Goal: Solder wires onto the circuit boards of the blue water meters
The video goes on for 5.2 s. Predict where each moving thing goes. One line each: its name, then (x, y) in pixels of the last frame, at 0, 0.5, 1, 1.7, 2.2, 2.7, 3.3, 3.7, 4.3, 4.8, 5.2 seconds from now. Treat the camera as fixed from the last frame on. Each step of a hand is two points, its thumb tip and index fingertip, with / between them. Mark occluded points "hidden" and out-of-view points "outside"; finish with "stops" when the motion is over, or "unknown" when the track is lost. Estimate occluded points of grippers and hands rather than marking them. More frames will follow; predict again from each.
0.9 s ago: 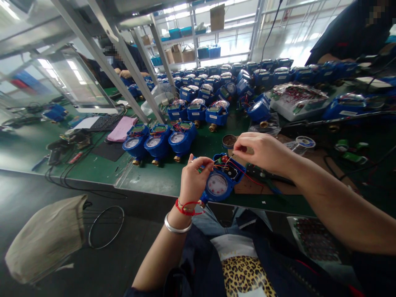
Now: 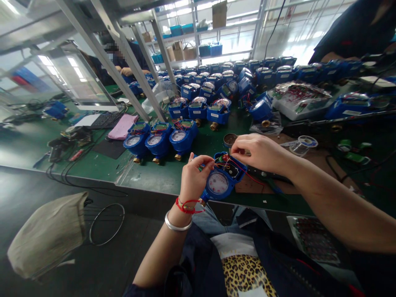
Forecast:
green circuit board with display in blue frame: hidden hidden hidden hidden (196, 163) (197, 159) (197, 161) (204, 162) hidden hidden hidden
left hand: (213, 162)/(215, 165) (213, 162)/(215, 165) (211, 162)/(213, 164) (208, 163)/(207, 161) (191, 159)/(194, 157) (193, 157)/(192, 159) (193, 159)/(194, 158) (214, 163)/(217, 158) (218, 156)/(218, 158) (216, 157)/(216, 158) (214, 157)/(215, 158)
right hand: (233, 154)/(234, 158) (227, 158)/(227, 157) (225, 164)/(216, 143) (209, 159)/(211, 156) (208, 152)/(211, 155) (221, 146)/(223, 149) (219, 153)/(221, 156) (217, 157)/(218, 160) (228, 157)/(226, 157) (223, 157)/(219, 158) (228, 155)/(222, 145)

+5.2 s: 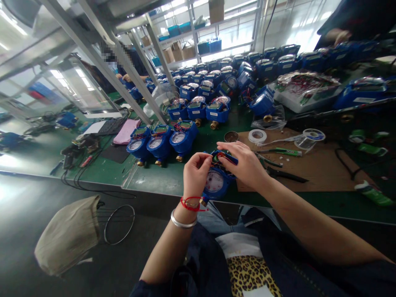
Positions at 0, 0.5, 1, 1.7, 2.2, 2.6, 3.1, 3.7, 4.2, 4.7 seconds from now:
round tin of solder flux: (231, 137) (229, 137) (226, 134) (217, 154) (234, 134) (232, 140) stops
black soldering iron: hidden hidden hidden hidden hidden hidden (379, 107) (369, 104) (343, 124) (309, 151)
left hand: (211, 158)/(212, 159) (210, 157)/(211, 158) (209, 156)/(209, 157) (212, 157)/(211, 159) (209, 157)/(208, 158) (216, 164)/(217, 167) (219, 162)/(219, 166) (219, 162)/(220, 166) (216, 163)/(218, 166) (215, 163)/(217, 166)
right hand: (225, 155)/(219, 145) (230, 147)/(231, 127) (226, 147)/(223, 115) (226, 158)/(212, 144) (232, 143)/(236, 128) (231, 145)/(238, 130) (341, 113)/(336, 114) (348, 106)/(344, 110) unknown

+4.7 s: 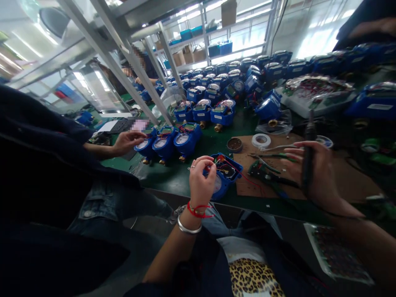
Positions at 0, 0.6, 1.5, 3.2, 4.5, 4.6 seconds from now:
black soldering iron: (308, 158) (284, 159) (323, 155) (299, 149) (290, 160) (290, 160)
right hand: (282, 164)/(301, 144) (278, 162)/(279, 151) (294, 156)/(298, 154) (282, 152)/(291, 144) (260, 163)/(261, 158) (259, 163)/(261, 158)

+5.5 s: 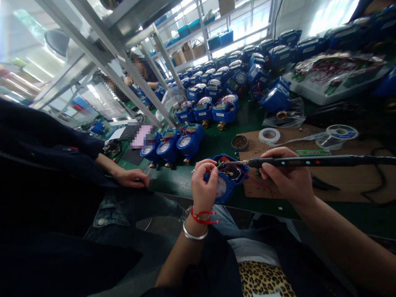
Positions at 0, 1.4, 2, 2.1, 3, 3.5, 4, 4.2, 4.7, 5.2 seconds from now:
green circuit board with display in blue frame: hidden hidden (201, 176) (203, 174) (198, 162) (194, 165) (190, 171) (190, 174) (186, 177) (188, 170)
black soldering iron: (298, 162) (244, 165) (232, 166) (231, 167) (212, 166) (219, 164) (247, 169) (252, 172) (278, 195) (285, 190)
left hand: (215, 168)/(217, 172) (214, 169)/(216, 173) (196, 173)/(192, 166) (198, 172)/(198, 170) (197, 169)/(194, 161) (192, 170)/(187, 163) (188, 177)/(181, 170) (188, 182)/(182, 176) (183, 182)/(177, 177) (182, 173)/(177, 165)
right hand: (262, 165)/(263, 159) (228, 169)/(226, 150) (220, 166)/(217, 152) (218, 166)/(217, 152) (202, 164)/(196, 151) (206, 164)/(204, 146) (235, 165)/(233, 150) (240, 169)/(240, 153) (253, 186)/(256, 165) (258, 187)/(262, 163)

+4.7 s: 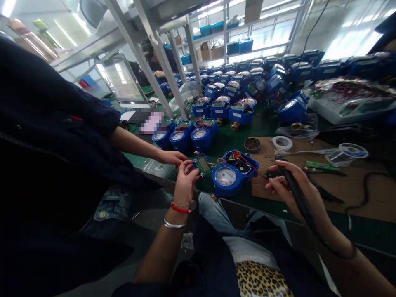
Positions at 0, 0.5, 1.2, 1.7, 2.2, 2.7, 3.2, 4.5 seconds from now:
green circuit board with display in blue frame: (202, 164) (209, 156) (250, 156) (251, 146) (268, 157) (261, 162) (272, 170) (250, 171)
black soldering iron: (296, 191) (309, 185) (297, 152) (279, 150) (302, 168) (292, 176) (311, 183) (278, 177)
red and black wire lead: (260, 174) (260, 168) hidden hidden hidden hidden hidden (240, 136)
left hand: (199, 168)/(192, 163) (203, 158)/(200, 150) (254, 155)/(259, 149) (248, 150)/(253, 137) (240, 158)/(245, 157) (230, 157)/(232, 156) (239, 155)/(238, 154) (240, 155)/(244, 151)
right hand: (272, 181)/(277, 162) (280, 180)/(287, 159) (273, 154)/(280, 128) (252, 153)/(259, 126) (275, 167)/(292, 146) (267, 170)/(283, 151) (284, 177)/(303, 159) (265, 166)/(268, 154)

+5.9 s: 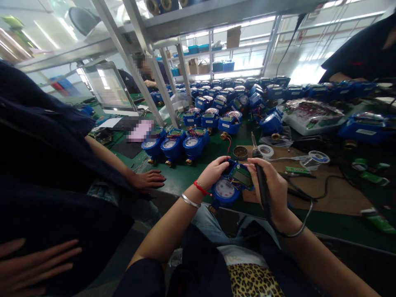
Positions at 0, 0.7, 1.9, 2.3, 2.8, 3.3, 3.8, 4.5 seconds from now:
red and black wire lead: (230, 145) (230, 145) (213, 129) (207, 149) (223, 142) (243, 164) (218, 169) (236, 177)
left hand: (229, 164)/(232, 159) (229, 167)/(231, 156) (226, 140)/(227, 138) (226, 156)/(229, 147) (232, 163)/(230, 144) (244, 175)/(248, 163) (234, 182)/(237, 177) (237, 179)/(239, 176)
right hand: (250, 170)/(250, 162) (246, 187)/(254, 176) (252, 172)/(259, 159) (252, 173)/(260, 160) (250, 173)/(258, 161) (251, 173)/(261, 161) (246, 179)/(256, 166) (246, 179)/(256, 162)

